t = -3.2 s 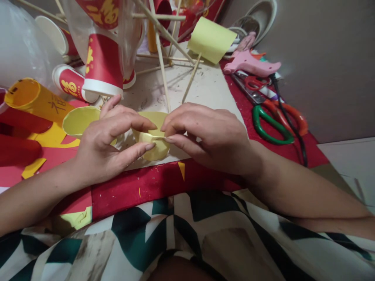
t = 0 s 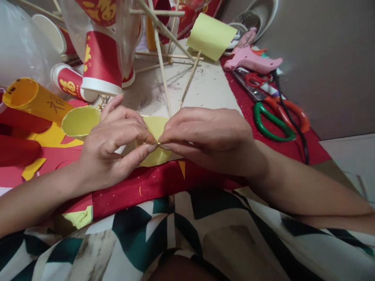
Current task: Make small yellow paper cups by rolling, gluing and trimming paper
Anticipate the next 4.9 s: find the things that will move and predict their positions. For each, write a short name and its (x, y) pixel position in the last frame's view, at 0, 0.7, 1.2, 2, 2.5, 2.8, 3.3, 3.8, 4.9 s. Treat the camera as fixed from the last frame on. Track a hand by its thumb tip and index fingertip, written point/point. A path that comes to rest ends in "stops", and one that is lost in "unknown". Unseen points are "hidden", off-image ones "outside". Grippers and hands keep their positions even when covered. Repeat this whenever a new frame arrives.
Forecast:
left hand: (156, 147)/(154, 149) (156, 148)/(154, 136) (154, 148)/(151, 137) (154, 147)/(152, 139) (152, 149)/(153, 146) (154, 149)/(154, 147) (156, 150)/(149, 150) (157, 151)/(155, 136) (156, 147)/(148, 136)
right hand: (164, 144)/(158, 146) (165, 139)/(155, 137) (166, 138)/(162, 138) (162, 139)/(161, 144) (162, 142)/(162, 148) (165, 145)/(163, 149) (168, 146)/(166, 148) (168, 144)/(165, 147) (163, 143)/(160, 143)

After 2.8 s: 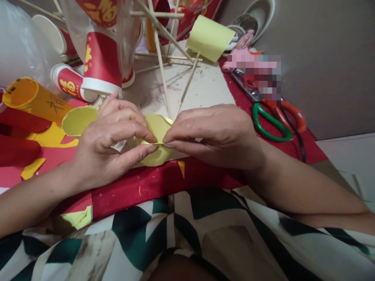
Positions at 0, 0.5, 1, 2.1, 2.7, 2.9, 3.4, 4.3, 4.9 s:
yellow paper tube: (156, 141) (156, 138) (154, 139) (155, 141) (156, 141) (157, 140) (156, 141) (157, 133) (155, 138)
left hand: (154, 149)/(154, 146) (156, 150)/(149, 150) (157, 151)/(155, 135) (155, 147)/(148, 135) (151, 146)/(148, 143) (153, 145)/(147, 145) (155, 149)/(150, 144) (155, 150)/(156, 139) (154, 143)/(154, 132)

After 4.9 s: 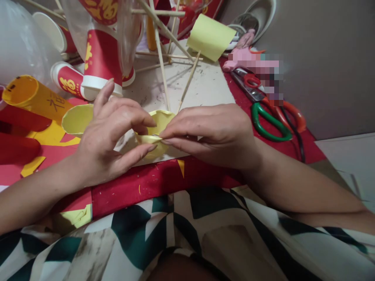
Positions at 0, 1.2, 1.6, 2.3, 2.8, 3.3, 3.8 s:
left hand: (154, 142)/(154, 131) (156, 143)/(150, 136) (155, 145)/(149, 142) (155, 146)/(150, 140) (153, 147)/(152, 131) (155, 147)/(154, 131) (154, 143)/(148, 133)

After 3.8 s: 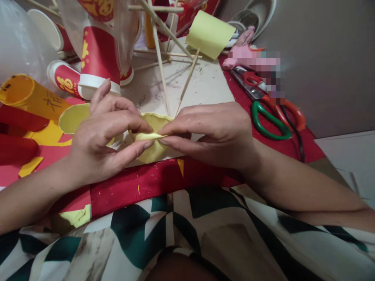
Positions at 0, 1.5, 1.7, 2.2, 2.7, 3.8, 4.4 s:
yellow paper tube: (154, 138) (156, 155) (155, 155) (155, 152) (153, 137) (155, 140) (156, 139)
left hand: (152, 142)/(146, 132) (152, 147)/(145, 152) (152, 148)/(147, 152) (153, 149)/(149, 153) (151, 144)/(153, 126) (152, 147)/(149, 142) (155, 149)/(154, 143)
right hand: (159, 140)/(158, 142) (161, 147)/(164, 151) (163, 150)/(164, 148) (164, 145)/(162, 141) (166, 136)/(166, 141) (162, 142)/(159, 146) (162, 144)/(159, 147)

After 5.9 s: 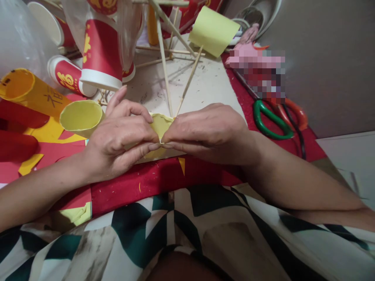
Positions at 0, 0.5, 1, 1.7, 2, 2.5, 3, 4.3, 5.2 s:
yellow paper tube: (158, 137) (156, 136) (156, 145) (173, 137) (173, 117) (166, 112) (153, 115) (151, 118) (163, 130)
left hand: (155, 149)/(156, 147) (144, 121)/(142, 108) (149, 131)/(147, 140) (156, 130)/(161, 109) (144, 108)/(145, 90) (139, 104)/(139, 107) (145, 116)/(153, 107) (143, 122)/(151, 131) (151, 121)/(157, 118)
right hand: (165, 145)/(163, 149) (167, 153)/(169, 154) (165, 146)/(163, 140) (181, 113)/(177, 125) (195, 88)/(191, 101) (200, 85)/(196, 86) (225, 67)/(218, 52) (185, 94)/(174, 81) (183, 108)/(170, 102)

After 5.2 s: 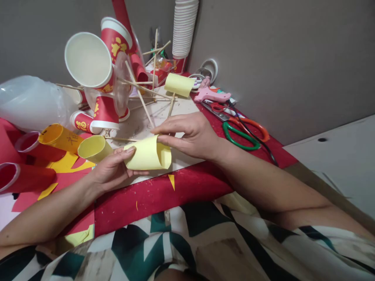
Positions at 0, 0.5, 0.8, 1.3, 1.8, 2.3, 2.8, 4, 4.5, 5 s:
yellow paper tube: (148, 154) (146, 141) (146, 147) (142, 149) (149, 147) (151, 146) (147, 153) (135, 143) (148, 157) (150, 166)
left hand: (138, 149)/(145, 146) (137, 150)/(135, 160) (136, 151)/(141, 154) (137, 150)/(145, 151) (141, 158)/(147, 152) (141, 160)/(147, 152) (140, 155)/(145, 157) (135, 152)/(134, 164) (142, 176)/(143, 178) (138, 168)/(142, 168)
right hand: (156, 139)/(149, 136) (158, 133)/(149, 122) (159, 132)/(151, 135) (157, 141)/(142, 129) (161, 135)/(153, 134) (166, 131)/(155, 129) (163, 139)/(146, 138) (167, 133)/(153, 122) (160, 159)/(139, 145) (156, 160)/(155, 158)

